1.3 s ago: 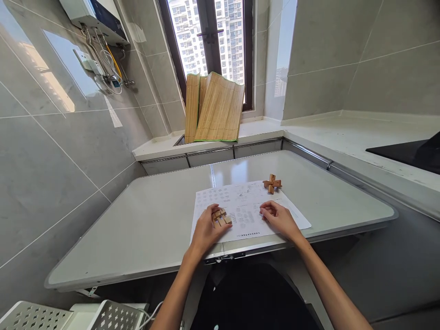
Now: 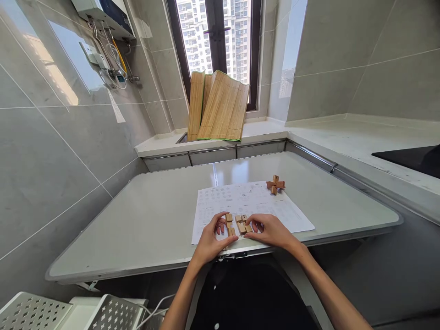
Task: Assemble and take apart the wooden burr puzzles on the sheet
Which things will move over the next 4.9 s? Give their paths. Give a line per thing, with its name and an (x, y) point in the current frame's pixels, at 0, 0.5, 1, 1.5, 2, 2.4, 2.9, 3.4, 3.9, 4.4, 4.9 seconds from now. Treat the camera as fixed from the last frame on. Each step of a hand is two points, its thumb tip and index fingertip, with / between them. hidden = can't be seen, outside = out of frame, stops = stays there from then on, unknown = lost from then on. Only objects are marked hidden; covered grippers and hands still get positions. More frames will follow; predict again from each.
light wooden burr puzzle: (238, 225) (232, 225) (231, 227) (231, 227) (230, 226) (231, 227) (228, 224) (226, 224) (229, 225) (230, 227) (231, 228)
left hand: (237, 238)/(229, 213) (237, 238)/(229, 214) (240, 243)/(232, 218) (241, 244)/(233, 220) (239, 240)/(231, 219) (234, 233)/(233, 221) (225, 222)/(225, 217) (222, 221)/(222, 216) (225, 223)/(225, 217) (228, 225)/(228, 218) (230, 227)/(230, 220)
right hand: (245, 235)/(248, 229) (244, 224)/(237, 220) (240, 225)/(237, 223) (240, 224)/(237, 221) (239, 226)/(238, 219) (239, 226)/(237, 223) (238, 227)/(242, 223) (237, 229)/(239, 229) (239, 229)/(236, 221) stops

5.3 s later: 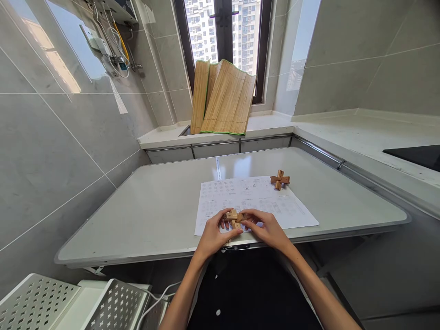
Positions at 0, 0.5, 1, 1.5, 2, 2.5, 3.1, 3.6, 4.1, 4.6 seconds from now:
light wooden burr puzzle: (234, 219) (237, 220) (235, 220) (236, 221) (265, 199) (287, 191) stops
left hand: (243, 231)/(235, 210) (246, 236)/(238, 210) (244, 236)/(237, 210) (243, 237)/(238, 210) (240, 230)/(235, 212) (239, 229)/(236, 217) stops
right hand: (243, 222)/(239, 216) (244, 222)/(241, 216) (244, 217)/(240, 217) (245, 215)/(247, 227) (274, 198)/(275, 209) (294, 190)/(296, 197) (268, 203)/(269, 209) (264, 207)/(266, 213) stops

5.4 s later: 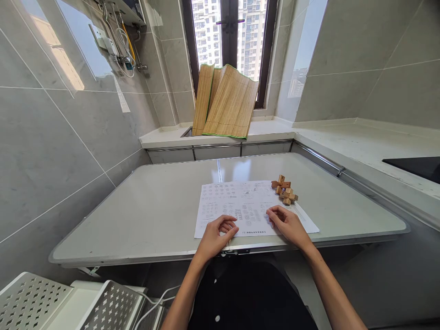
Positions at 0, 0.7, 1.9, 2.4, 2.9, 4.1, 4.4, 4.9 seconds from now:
brown wooden slat with open notch: (280, 183) (280, 183) (280, 183) (280, 183) (280, 183) (264, 180) (246, 205) (239, 229)
left hand: (238, 228)/(238, 222) (238, 228)/(237, 222) (239, 228)/(238, 222) (239, 228)/(238, 222) (234, 224)/(235, 222) (233, 225)/(235, 224) (235, 225)/(230, 212) (248, 253)/(241, 216)
right hand: (267, 211)/(268, 217) (267, 211)/(268, 217) (267, 211)/(269, 217) (267, 211)/(268, 217) (271, 200)/(273, 205) (270, 179)/(270, 178) (256, 202)/(255, 201) (252, 227)/(246, 226)

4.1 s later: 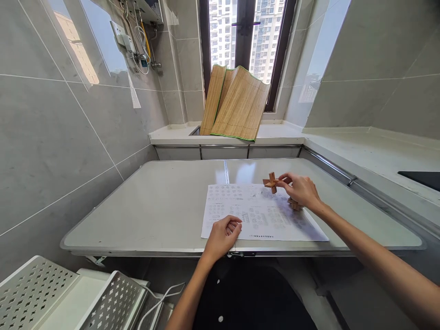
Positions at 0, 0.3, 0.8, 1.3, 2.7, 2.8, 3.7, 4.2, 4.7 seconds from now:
brown wooden slat with open notch: (273, 182) (255, 207) (248, 229) (245, 226) (250, 224) (250, 223) (251, 214) (253, 212) (252, 200)
brown slotted wooden slat: hidden hidden hidden hidden hidden hidden (246, 217) (246, 199) (253, 197)
left hand: (241, 225)/(242, 224) (244, 225)/(238, 212) (256, 254)/(250, 216) (254, 248)/(243, 211) (259, 243)/(251, 208) (259, 243)/(251, 208) (255, 236)/(246, 200) (252, 225)/(249, 207) (241, 211)/(239, 207)
right hand: (279, 182)/(279, 181) (266, 204)/(265, 203) (262, 228)/(256, 227) (260, 225)/(251, 223) (259, 219)/(267, 232) (259, 219)/(268, 232) (259, 211)/(263, 224) (257, 208)/(257, 217) (261, 201)/(259, 206)

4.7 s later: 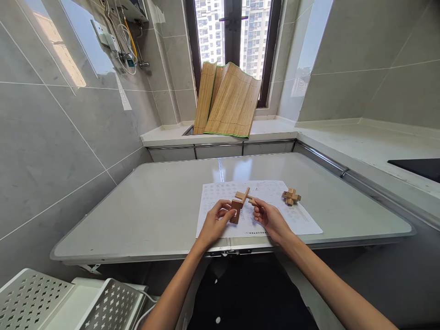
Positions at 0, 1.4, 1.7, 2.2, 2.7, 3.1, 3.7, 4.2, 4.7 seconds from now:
brown wooden slat with open notch: (245, 198) (250, 202) (250, 203) (252, 202) (251, 202) (249, 200) (225, 207) (217, 205) (216, 204)
brown slotted wooden slat: (236, 212) (219, 193) (213, 193) stops
brown slotted wooden slat: (246, 195) (248, 202) (248, 203) (250, 202) (242, 202) (221, 195) (216, 196) stops
left hand: (234, 210)/(232, 206) (215, 191)/(213, 193) (230, 189)/(234, 194) (241, 192)/(250, 194) (236, 193)/(241, 192) (219, 187)/(221, 187) (216, 198)/(216, 194) stops
right hand: (254, 199)/(253, 204) (259, 203)/(261, 214) (260, 203)/(261, 214) (261, 202)/(260, 213) (259, 201)/(259, 212) (260, 198)/(262, 210) (230, 199)/(232, 208) (223, 199)/(227, 209) (223, 197)/(227, 204)

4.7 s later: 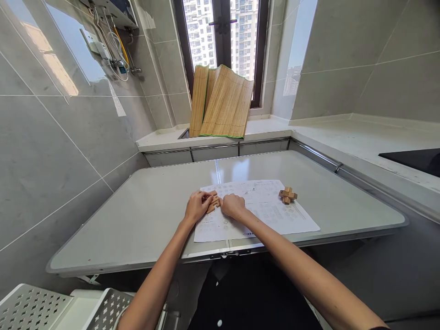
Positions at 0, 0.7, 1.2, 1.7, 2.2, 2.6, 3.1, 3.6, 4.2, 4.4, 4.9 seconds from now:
light wooden burr puzzle: (288, 195) (288, 195) (288, 195) (288, 195) (288, 195) (288, 195) (288, 195) (287, 195) (283, 196) (280, 197) (265, 205)
left hand: (213, 198)/(212, 199) (225, 220)/(228, 216) (233, 228)/(235, 231) stops
right hand: (220, 199)/(225, 206) (274, 204)/(280, 216) (278, 204)/(282, 216) (278, 204)/(283, 217) (278, 204)/(283, 216) (282, 201)/(285, 208) (283, 201)/(294, 192) (281, 201)/(293, 192) (281, 201)/(286, 195) (280, 202)/(284, 197) (273, 205)/(272, 206)

